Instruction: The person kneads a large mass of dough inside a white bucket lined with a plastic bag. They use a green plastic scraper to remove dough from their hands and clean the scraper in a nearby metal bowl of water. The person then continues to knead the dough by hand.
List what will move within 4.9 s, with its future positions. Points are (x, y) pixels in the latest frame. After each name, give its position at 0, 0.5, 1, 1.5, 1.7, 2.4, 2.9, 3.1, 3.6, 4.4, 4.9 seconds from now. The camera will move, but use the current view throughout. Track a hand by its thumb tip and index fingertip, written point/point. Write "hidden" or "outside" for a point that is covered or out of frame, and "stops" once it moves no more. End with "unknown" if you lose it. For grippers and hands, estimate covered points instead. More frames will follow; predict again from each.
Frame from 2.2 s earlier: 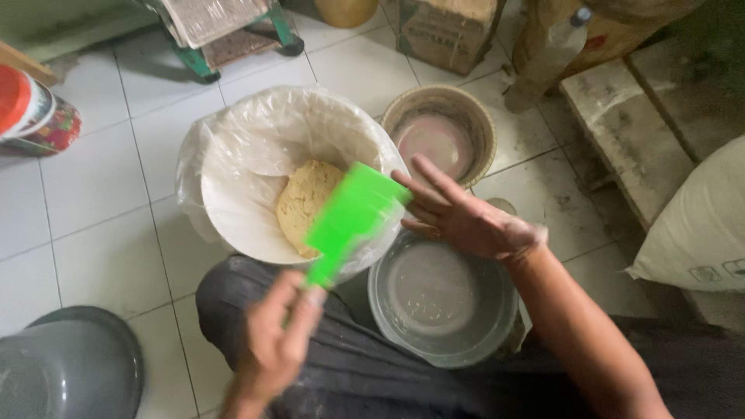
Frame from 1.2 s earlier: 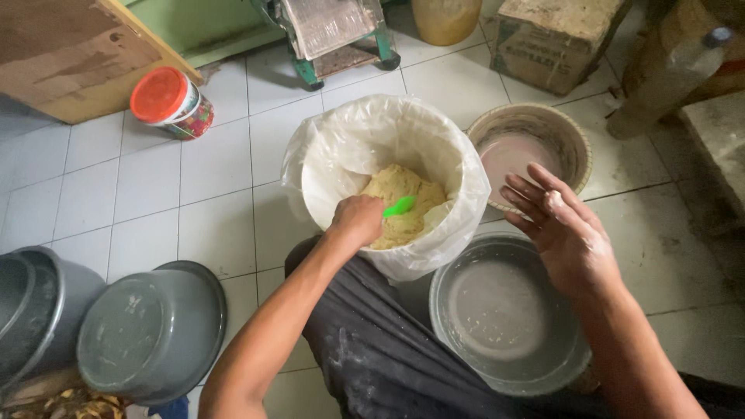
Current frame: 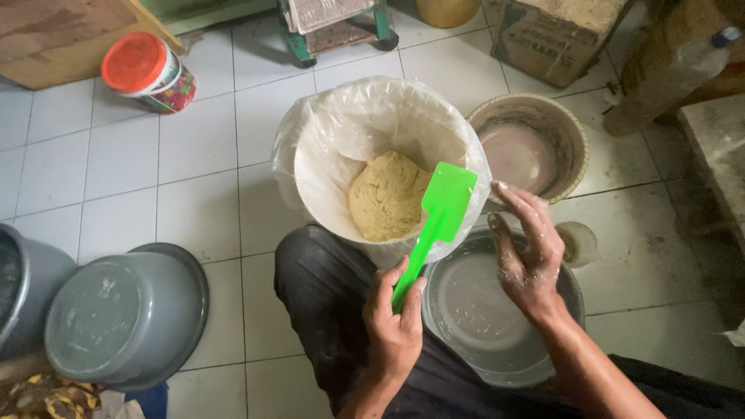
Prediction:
green plastic spatula scraper: (432, 233) (435, 227) (431, 219) (423, 209) (324, 162) (332, 166) (324, 179) (347, 191) (524, 206) (585, 249) (620, 249)
left hand: (421, 283)/(408, 264) (414, 275)/(405, 256) (399, 260)/(397, 251) (387, 250)/(387, 236) (334, 214)/(326, 211) (330, 215)/(318, 215) (328, 224)/(323, 218) (352, 239)/(357, 223) (504, 271)/(501, 261) (420, 301)/(413, 289) (428, 285)/(422, 253)
right hand: (492, 218)/(500, 187) (492, 230)/(480, 211) (455, 253)/(436, 232) (462, 248)/(443, 232) (461, 205)/(440, 187) (415, 200)/(401, 204) (521, 157)/(446, 150) (474, 220)/(460, 171) (519, 239)/(499, 230) (574, 246)/(578, 249) (620, 257)/(627, 264)

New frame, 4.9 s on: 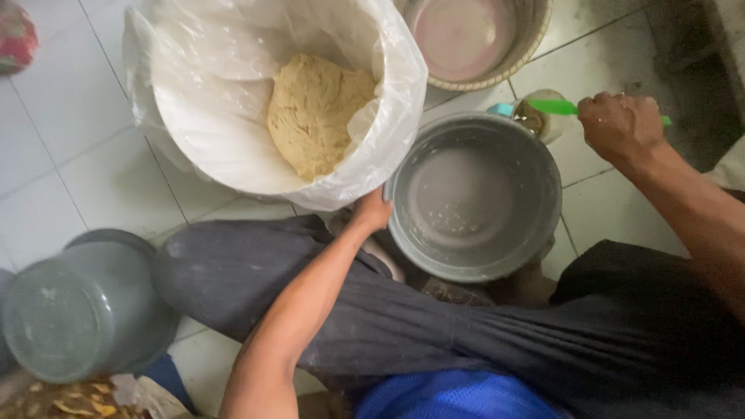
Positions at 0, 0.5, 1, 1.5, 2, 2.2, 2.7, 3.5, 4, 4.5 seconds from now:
green plastic spatula scraper: (588, 112) (609, 116) (546, 165) (538, 177) (529, 170) (471, 201) (510, 155) (520, 200) (524, 209) (471, 220)
left hand: (395, 200)/(382, 168) (396, 201)/(382, 169) (401, 221)/(403, 216) (403, 220)/(403, 218) (402, 222)/(388, 205) (399, 223)/(387, 200) (403, 222)/(400, 215) (403, 225)/(404, 220) (402, 224)/(400, 222) (406, 223)/(396, 211)
right hand: (589, 120)/(595, 127) (604, 113)/(617, 121) (539, 173)/(541, 175) (513, 192)/(521, 196) (506, 185)/(511, 188) (474, 193)/(479, 193) (494, 155)/(499, 160) (515, 205)/(520, 207) (504, 219)/(509, 222) (463, 219)/(473, 217)

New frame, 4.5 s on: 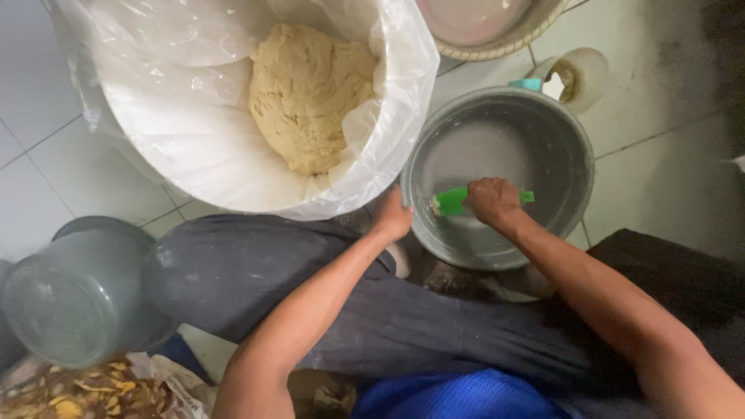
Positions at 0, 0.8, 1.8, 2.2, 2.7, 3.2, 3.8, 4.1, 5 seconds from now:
green plastic spatula scraper: (480, 200) (490, 185) (476, 186) (462, 194) (468, 193) (477, 189) (485, 185) (466, 198) (470, 194)
left hand: (412, 205)/(401, 192) (407, 199)/(389, 169) (406, 215)/(404, 203) (403, 213)/(401, 203) (406, 216)/(405, 210) (406, 215)/(403, 210) (408, 214)/(407, 209) (408, 214)/(410, 204) (409, 213)/(413, 207)
right hand: (472, 200)/(481, 197) (472, 189)/(487, 185) (459, 190)/(472, 187) (450, 201)/(456, 189) (449, 206)/(454, 196) (454, 192)/(468, 185) (459, 194)/(473, 186) (446, 203)/(461, 199) (451, 202)/(467, 199)

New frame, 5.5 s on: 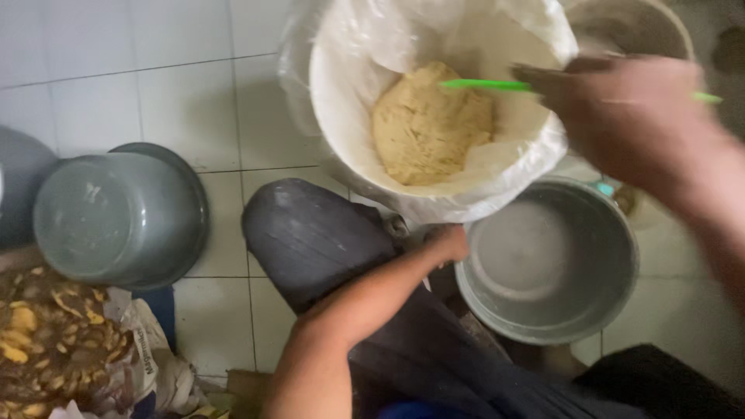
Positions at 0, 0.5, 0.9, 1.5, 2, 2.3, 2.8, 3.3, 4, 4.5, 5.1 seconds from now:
green plastic spatula scraper: (565, 90) (461, 105) (679, 165) (583, 235) (530, 246) (516, 260) (497, 262) (529, 265) (518, 284) (479, 270) (515, 277)
gray round basin with dough residue: (547, 260) (533, 255) (535, 252) (541, 255) (538, 260) (534, 263) (531, 266) (534, 264) stops
left hand: (460, 247)/(457, 255) (458, 232)/(458, 232) (444, 240)/(444, 223) (449, 239)/(447, 197) (450, 257)/(447, 232) (444, 260)/(435, 236) (442, 262)/(433, 237) (444, 256)/(436, 229) (443, 256)/(441, 237) (445, 257)/(444, 234) (449, 244)/(446, 207)
right hand: (567, 112)/(542, 85) (452, 115)/(465, 109) (668, 184)/(682, 171) (567, 222)/(566, 224) (519, 233)/(521, 233) (496, 253)/(504, 246) (474, 257)/(476, 243) (501, 260)/(506, 251) (483, 278)/(483, 266) (462, 256)/(461, 264) (496, 271)/(501, 267)

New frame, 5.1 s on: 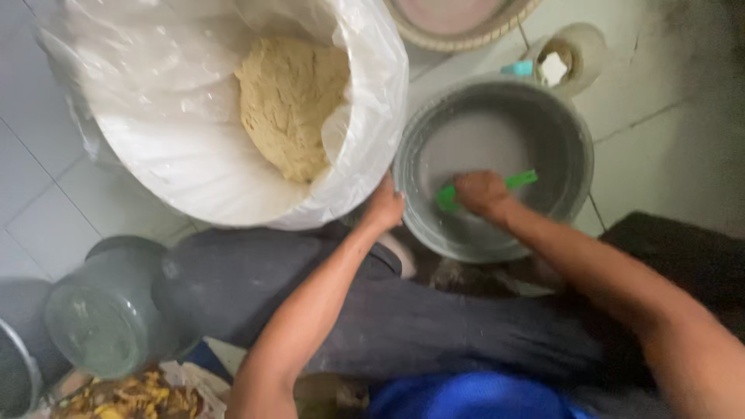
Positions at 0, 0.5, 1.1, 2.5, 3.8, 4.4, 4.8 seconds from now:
green plastic spatula scraper: (484, 189) (488, 184) (504, 150) (484, 189) (493, 176) (469, 202) (496, 213)
left hand: (401, 193)/(383, 157) (407, 206)/(392, 188) (405, 191)/(388, 164) (413, 211)/(402, 194) (411, 209)/(402, 194) (410, 210)/(406, 197) (413, 209)/(408, 198)
right hand: (463, 191)/(467, 185) (462, 203)/(458, 190) (475, 150)/(482, 142) (465, 192)/(463, 182) (462, 200)/(458, 182) (437, 219)/(434, 204) (454, 219)/(458, 214)

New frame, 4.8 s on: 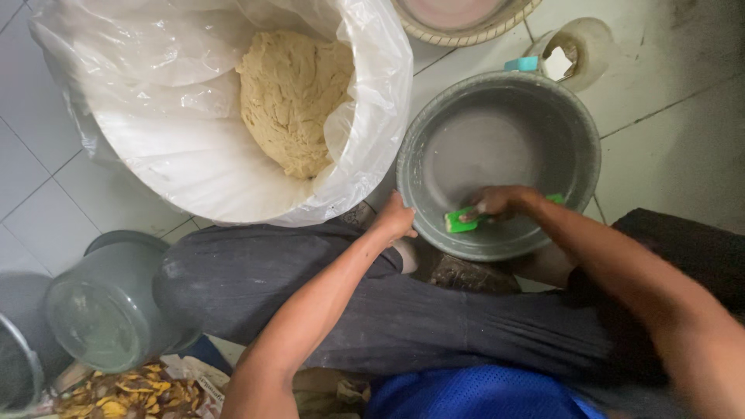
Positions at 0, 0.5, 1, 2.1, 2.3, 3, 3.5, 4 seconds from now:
green plastic spatula scraper: (498, 211) (507, 171) (300, 60) (526, 124) (473, 173) (474, 178) (467, 187) (478, 180)
left hand: (414, 207)/(409, 195) (420, 195)/(410, 173) (414, 179)/(413, 167) (407, 200)/(390, 163) (403, 205)/(389, 168) (406, 207)/(393, 179) (406, 206)/(389, 179) (408, 203)/(395, 176)
right hand: (456, 217)/(460, 211) (482, 174)/(481, 162) (294, 105)/(280, 102) (500, 131)/(500, 133) (450, 166)/(449, 165) (440, 199)/(442, 184) (443, 207)/(432, 191) (452, 209)/(440, 194)

